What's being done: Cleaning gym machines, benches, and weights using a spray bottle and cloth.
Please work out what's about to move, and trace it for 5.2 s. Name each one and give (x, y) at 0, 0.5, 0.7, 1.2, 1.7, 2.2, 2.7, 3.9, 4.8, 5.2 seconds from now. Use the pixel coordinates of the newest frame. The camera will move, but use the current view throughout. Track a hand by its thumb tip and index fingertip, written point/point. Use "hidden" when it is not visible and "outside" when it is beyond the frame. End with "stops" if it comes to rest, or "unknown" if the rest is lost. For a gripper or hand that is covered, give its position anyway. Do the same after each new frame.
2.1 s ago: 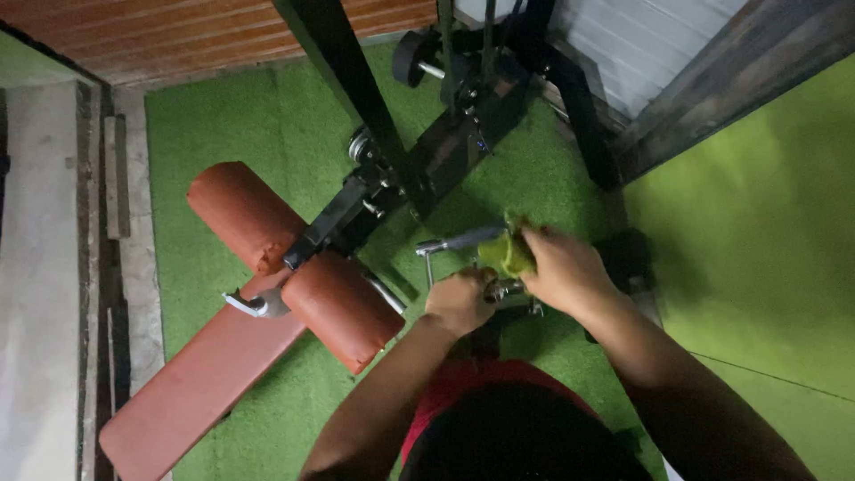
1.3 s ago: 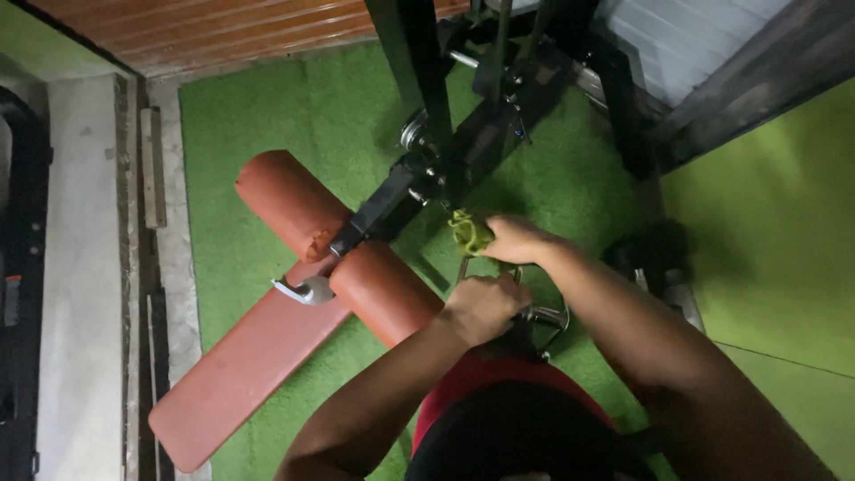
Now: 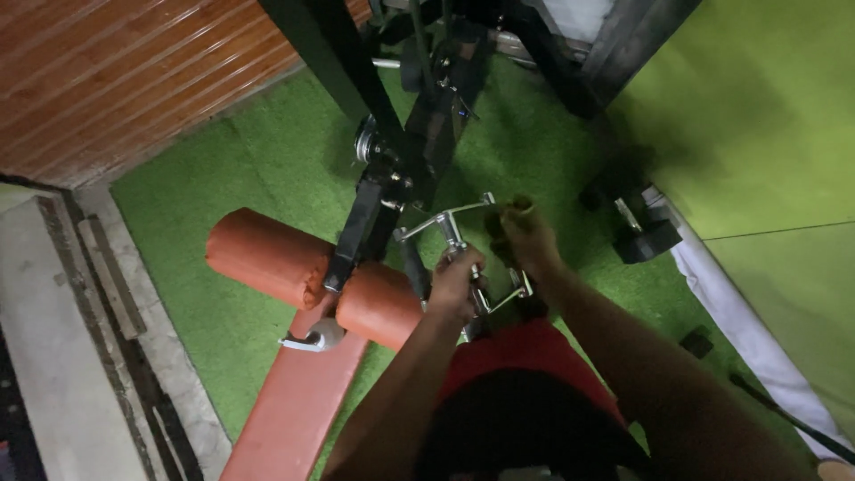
green cleaning cloth: (509, 224) (546, 282) (563, 262) (663, 281) (711, 256) (663, 229) (648, 222) (698, 205) (609, 197) (566, 230)
chrome double-grip row handle: (464, 261) (462, 236) (495, 235) (626, 229) (711, 225) (674, 199) (661, 210) (638, 218) stops
left hand: (478, 253)/(472, 253) (467, 227)/(463, 231) (525, 237)/(534, 225) (644, 210)/(639, 236) (730, 211)/(692, 230) (686, 213)/(653, 219) (662, 223)/(657, 233) (640, 226)/(623, 229) (578, 222)/(572, 217) (547, 283)/(489, 267)
right hand: (498, 231)/(509, 207) (541, 303)/(543, 289) (562, 276)/(563, 266) (662, 314)/(666, 270) (689, 260)/(676, 270) (646, 237)/(649, 234) (648, 238)/(642, 226) (677, 205)/(682, 204) (632, 189)/(626, 183) (569, 225)/(548, 206)

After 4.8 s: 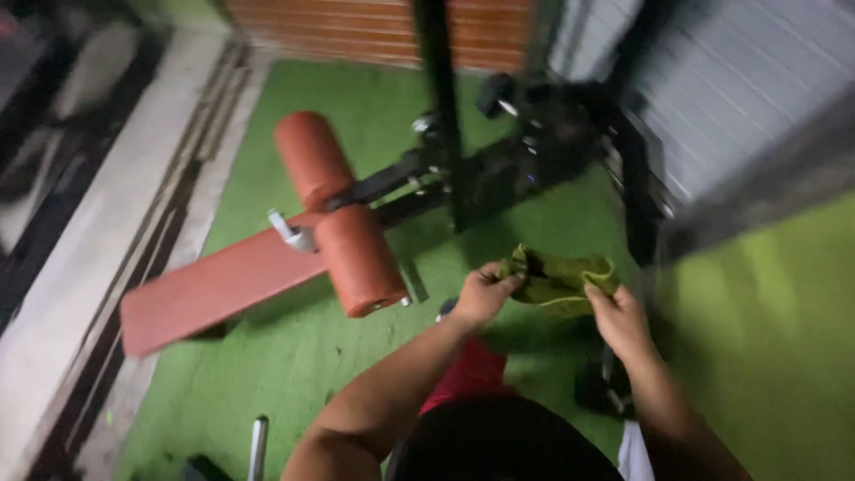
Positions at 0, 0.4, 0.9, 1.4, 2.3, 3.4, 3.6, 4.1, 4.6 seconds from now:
green cleaning cloth: (561, 282) (493, 257) (368, 237) (333, 226) (358, 253) (333, 211) (347, 259) (333, 248) (354, 257)
grey spray bottle: (294, 235) (294, 235) (294, 235) (294, 235) (294, 235) (294, 235) (294, 235) (294, 237) (289, 256)
left hand: (519, 276)/(520, 272) (459, 299)/(431, 257) (336, 245)/(332, 238) (295, 252)/(292, 249) (324, 248)/(315, 231) (311, 245)/(309, 230) (330, 281)/(329, 268) (316, 245)/(272, 244) (301, 255)/(272, 258)
right hand: (586, 293)/(587, 288) (494, 252)/(494, 233) (395, 214)/(398, 199) (401, 236)/(393, 229) (394, 243)/(404, 238) (356, 234)/(355, 215) (370, 268)/(367, 258) (339, 267)/(322, 242) (370, 264)/(341, 256)

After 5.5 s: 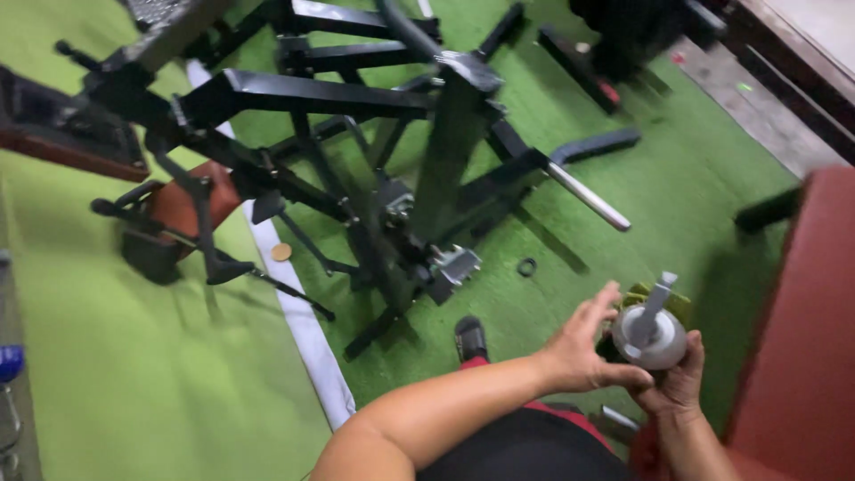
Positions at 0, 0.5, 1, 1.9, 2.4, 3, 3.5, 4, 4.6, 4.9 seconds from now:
green cleaning cloth: (655, 301) (500, 301) (491, 266) (525, 241) (540, 123) (461, 60) (438, 48) (410, 4) outside (411, 23)
grey spray bottle: (649, 331) (492, 252) (495, 241) (480, 176) (417, 163) (409, 73) (388, 43) outside outside outside
metal spring collar clip: (448, 67) (448, 67) (448, 67) (448, 67) (448, 67) (448, 67) (419, 43) outside outside outside
left hand: (647, 379)/(612, 284) (475, 245)/(475, 192) (426, 236)/(434, 184) (518, 190)/(484, 141) (421, 140)/(418, 141) (425, 63)/(406, 76) (401, 38)/(389, 51) outside outside outside
right hand: (698, 331)/(641, 309) (524, 238)/(484, 247) (515, 210)/(469, 241) (480, 185)/(469, 226) (529, 123)/(524, 127) (471, 88)/(455, 82) (442, 72)/(431, 66) (412, 25)/(398, 14) outside (406, 35)/(396, 41)

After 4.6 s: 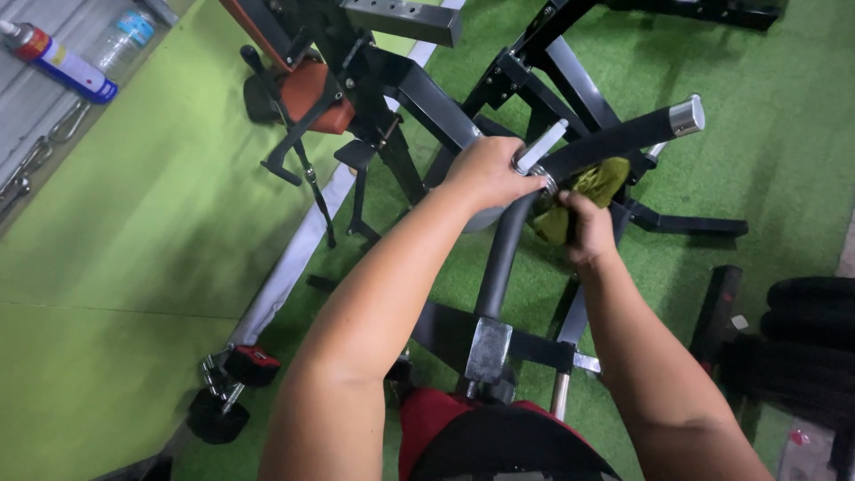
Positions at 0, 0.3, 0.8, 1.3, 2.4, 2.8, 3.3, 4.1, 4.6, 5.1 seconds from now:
green cleaning cloth: (585, 195) (549, 215) (688, 158) (576, 184) outside outside outside (5, 457) outside outside
grey spray bottle: (508, 180) (505, 179) (520, 166) (448, 273) outside outside outside outside outside outside
metal spring collar clip: (545, 180) (545, 183) (691, 110) (451, 242) outside outside outside outside outside outside
left hand: (544, 181)/(522, 170) (544, 183)/(522, 170) (563, 156)/(541, 148) (476, 239)/(459, 221) outside outside outside outside outside outside
right hand: (564, 197)/(562, 182) (531, 220)/(525, 210) (672, 151)/(685, 136) (558, 198)/(554, 187) outside outside outside/(59, 480) outside/(14, 468) (85, 478)/(68, 471) outside

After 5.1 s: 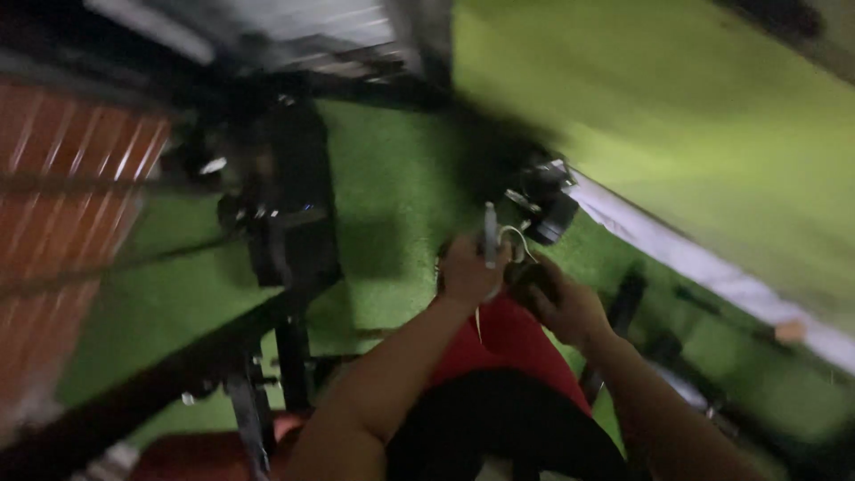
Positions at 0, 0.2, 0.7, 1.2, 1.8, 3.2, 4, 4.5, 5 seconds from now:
green cleaning cloth: (530, 281) (522, 274) (531, 261) (562, 238) (557, 216) (646, 463) outside outside outside
grey spray bottle: (490, 251) (491, 254) (486, 266) (530, 253) (527, 228) outside outside outside outside
metal spring collar clip: (513, 247) (510, 244) (518, 240) (565, 215) (566, 195) hidden hidden hidden hidden
left hand: (509, 245)/(499, 241) (508, 250)/(493, 253) (504, 256)/(500, 271) (536, 258)/(529, 254) (532, 233)/(527, 234) outside outside outside outside
right hand: (533, 292)/(542, 256) (511, 291)/(512, 252) (524, 270)/(526, 256) (563, 230)/(565, 227) (566, 206)/(569, 202) (714, 473)/(678, 425) outside outside outside

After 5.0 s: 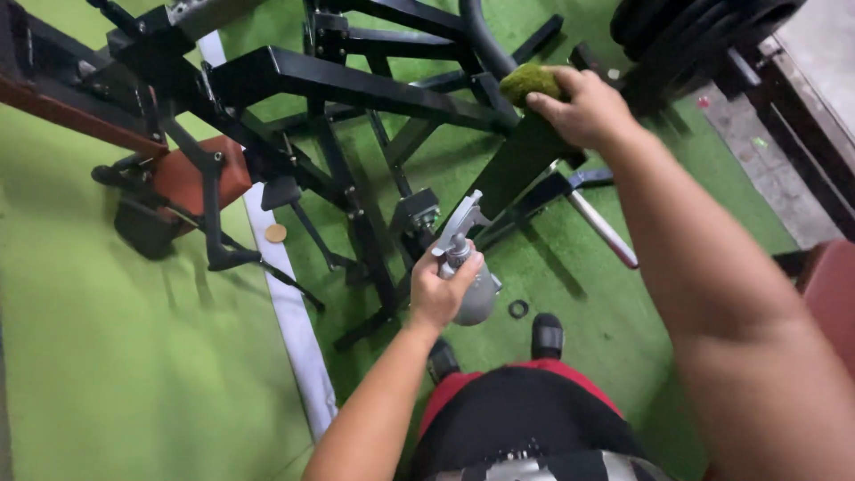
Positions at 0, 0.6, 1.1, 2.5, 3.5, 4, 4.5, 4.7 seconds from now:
green cleaning cloth: (533, 86) (609, 79) (604, 147) (490, 44) outside (524, 60) outside (499, 47)
grey spray bottle: (465, 270) (559, 254) (542, 241) (494, 165) (517, 110) (521, 115) stops
left hand: (479, 263)/(471, 251) (567, 235)/(554, 229) (550, 224)/(537, 217) (502, 139)/(487, 146) (525, 72)/(503, 87) (531, 78)/(507, 91) stops
right hand: (533, 101)/(546, 71) (626, 114)/(620, 64) (627, 163)/(611, 127) (537, 60)/(484, 67) outside (561, 54)/(528, 34) (507, 3)/outside (524, 50)/(492, 16)

